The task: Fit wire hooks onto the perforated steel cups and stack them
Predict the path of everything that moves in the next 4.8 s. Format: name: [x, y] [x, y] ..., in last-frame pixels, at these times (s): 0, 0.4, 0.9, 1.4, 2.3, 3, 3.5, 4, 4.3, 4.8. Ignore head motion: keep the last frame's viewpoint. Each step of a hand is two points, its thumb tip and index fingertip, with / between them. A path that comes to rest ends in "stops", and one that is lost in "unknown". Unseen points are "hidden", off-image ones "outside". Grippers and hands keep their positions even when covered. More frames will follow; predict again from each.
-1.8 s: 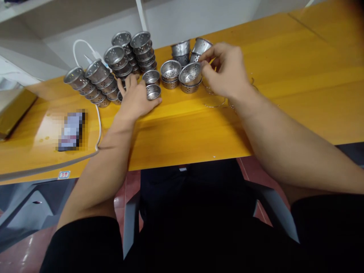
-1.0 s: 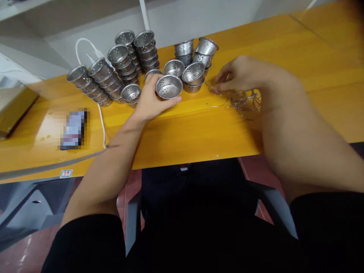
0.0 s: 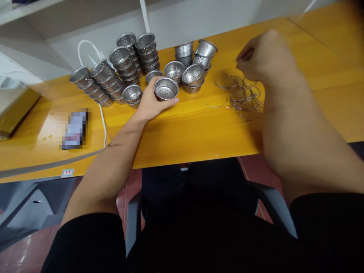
perforated steel cup: [166, 89] [166, 87] [176, 92] [180, 94] [175, 94] [176, 93] [177, 93] [172, 88] stops
curved wire hook: [238, 61] [233, 49] [188, 79] [187, 81] [184, 89] [181, 88] [181, 88] [176, 84] [176, 84] [174, 87]
left hand: [177, 104]/[167, 81] [177, 100]/[165, 78] [188, 107]/[174, 81] [191, 109]/[178, 83] [185, 106]/[179, 86] [186, 106]/[179, 84] [186, 106]/[179, 84] [181, 101]/[170, 75] [186, 97]/[172, 72] [185, 98]/[172, 75]
right hand: [245, 62]/[234, 63] [234, 41]/[225, 42] [178, 83]/[185, 84] [170, 87]/[183, 85] [173, 94]/[187, 89] [175, 95]/[188, 89] [177, 98]/[186, 90] [177, 93]/[180, 88] [178, 101]/[176, 94] [181, 101]/[172, 95]

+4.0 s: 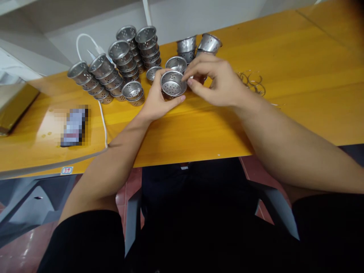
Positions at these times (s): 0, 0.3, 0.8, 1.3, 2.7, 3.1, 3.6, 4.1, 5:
perforated steel cup: [173, 85] [173, 84] [174, 85] [173, 90] [180, 88] stops
perforated steel cup: [153, 74] [153, 74] [153, 74] [153, 74] [157, 75] [156, 86] [160, 68] [165, 73] [164, 77]
left hand: [183, 99]/[171, 71] [188, 95]/[174, 68] [187, 96]/[173, 71] [177, 101]/[169, 82] [162, 89]/[159, 70] [166, 91]/[159, 90] [173, 86]/[158, 71] [176, 91]/[157, 57] [177, 93]/[161, 67]
right hand: [179, 90]/[182, 85] [179, 98]/[177, 91] [182, 99]/[174, 92] [190, 74]/[191, 71] [191, 77]/[185, 77] [194, 73]/[188, 76] [218, 75]/[215, 78] [227, 88]/[228, 88] [221, 83]/[230, 83]

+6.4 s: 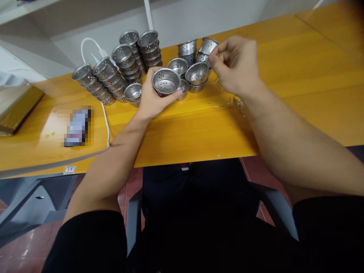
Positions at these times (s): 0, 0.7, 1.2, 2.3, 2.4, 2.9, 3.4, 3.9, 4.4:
perforated steel cup: [166, 82] [176, 88] [181, 90] [180, 89] [180, 89] [179, 88] [178, 87] stops
curved wire hook: [211, 61] [190, 77] [190, 80] [185, 85] [185, 85] [183, 86] [183, 81] [179, 83] [178, 85]
left hand: [179, 99]/[165, 72] [186, 103]/[174, 77] [190, 110]/[181, 78] [187, 105]/[182, 79] [187, 104]/[181, 79] [187, 102]/[181, 78] [185, 103]/[179, 76] [182, 100]/[175, 71] [185, 100]/[176, 71]
right hand: [198, 57]/[208, 63] [177, 80]/[189, 80] [175, 83]/[190, 83] [181, 93]/[193, 87] [180, 94]/[192, 87] [178, 94]/[190, 87] [179, 86]/[186, 81] [180, 97]/[182, 89] [179, 99]/[179, 94]

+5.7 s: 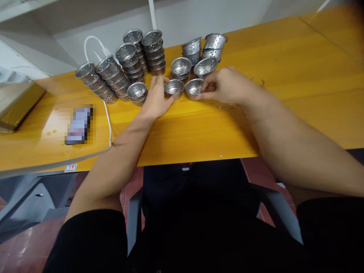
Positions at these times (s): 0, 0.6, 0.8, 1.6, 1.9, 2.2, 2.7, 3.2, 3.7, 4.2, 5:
perforated steel cup: [137, 92] [137, 92] [141, 91] [151, 87] [153, 87] [153, 87] [152, 83] [152, 78] [169, 78] [170, 77] [176, 82]
curved wire hook: hidden hidden hidden [220, 106] [220, 106] [219, 106] [218, 107] [210, 103] [203, 90] [191, 82] [192, 76]
left hand: [173, 98]/[170, 85] [175, 85]/[169, 80] [163, 82]/[156, 71] [157, 102]/[145, 84] [158, 97]/[147, 85] [160, 93]/[147, 86] [159, 96]/[147, 79] [161, 90]/[148, 71] [178, 97]/[166, 66] [182, 87]/[169, 65] [188, 93]/[176, 68]
right hand: [193, 100]/[202, 95] [196, 94]/[202, 89] [197, 86]/[201, 87] [194, 83]/[203, 85] [196, 83]/[204, 85] [214, 107]/[217, 102] [222, 108]/[224, 108] [214, 104]/[219, 104] [207, 94]/[204, 93] [178, 86]/[189, 84] [178, 81]/[182, 78]

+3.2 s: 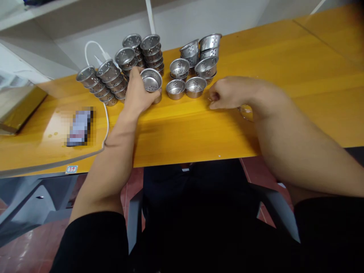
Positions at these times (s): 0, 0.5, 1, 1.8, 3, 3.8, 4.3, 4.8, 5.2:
perforated steel cup: [151, 80] [167, 80] [168, 80] [173, 85] [177, 88] [181, 91] [178, 92] [178, 92] [174, 88]
curved wire hook: [208, 104] [201, 92] [189, 84] [189, 79] [192, 80] [188, 83] [185, 89] [184, 91] [180, 84]
left hand: [160, 92]/[147, 73] [176, 98]/[164, 69] [180, 89]/[167, 68] [186, 95]/[174, 71] [188, 99]/[178, 80] [191, 107]/[181, 82] [186, 108]/[182, 85] [186, 107]/[182, 85] [184, 101]/[176, 80]
right hand: [212, 105]/[217, 105] [205, 95]/[202, 94] [176, 89]/[187, 86] [176, 83]/[180, 80] [176, 83]/[183, 84] [176, 84]/[186, 83] [184, 97]/[189, 90] [181, 100]/[188, 92] [182, 90]/[182, 86]

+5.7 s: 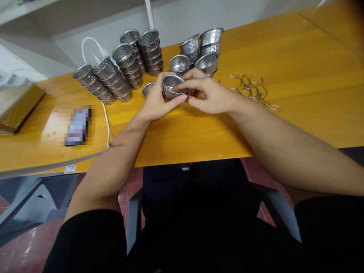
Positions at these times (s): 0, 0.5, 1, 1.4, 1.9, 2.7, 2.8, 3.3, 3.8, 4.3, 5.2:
perforated steel cup: [173, 86] [180, 70] [186, 70] [176, 77] [175, 79] [175, 79] [175, 79] [175, 79] [175, 79] [175, 79] hidden
perforated steel cup: [148, 90] [148, 90] [148, 90] [154, 89] [152, 86] [146, 72] [146, 72] [148, 72] [153, 76] [149, 77] [174, 81]
curved wire hook: hidden hidden hidden hidden hidden [226, 83] [225, 85] [231, 59] [228, 28] [204, 64] [186, 71]
left hand: [183, 102]/[176, 76] [176, 91]/[169, 68] [164, 81]/[157, 70] [164, 92]/[149, 75] [160, 90]/[146, 72] [166, 71]/[141, 54] [167, 73]/[142, 56] [169, 79]/[147, 60] [175, 82]/[152, 65] [175, 82]/[153, 64] [193, 97]/[174, 66]
right hand: [179, 104]/[173, 94] [187, 83]/[187, 78] [190, 79]/[190, 77] [178, 86]/[180, 83] [187, 80]/[184, 77] [223, 86]/[229, 89] [222, 89]/[229, 91] [243, 64]/[236, 62] [232, 40]/[227, 40] [195, 79]/[204, 68] [180, 74]/[184, 73]

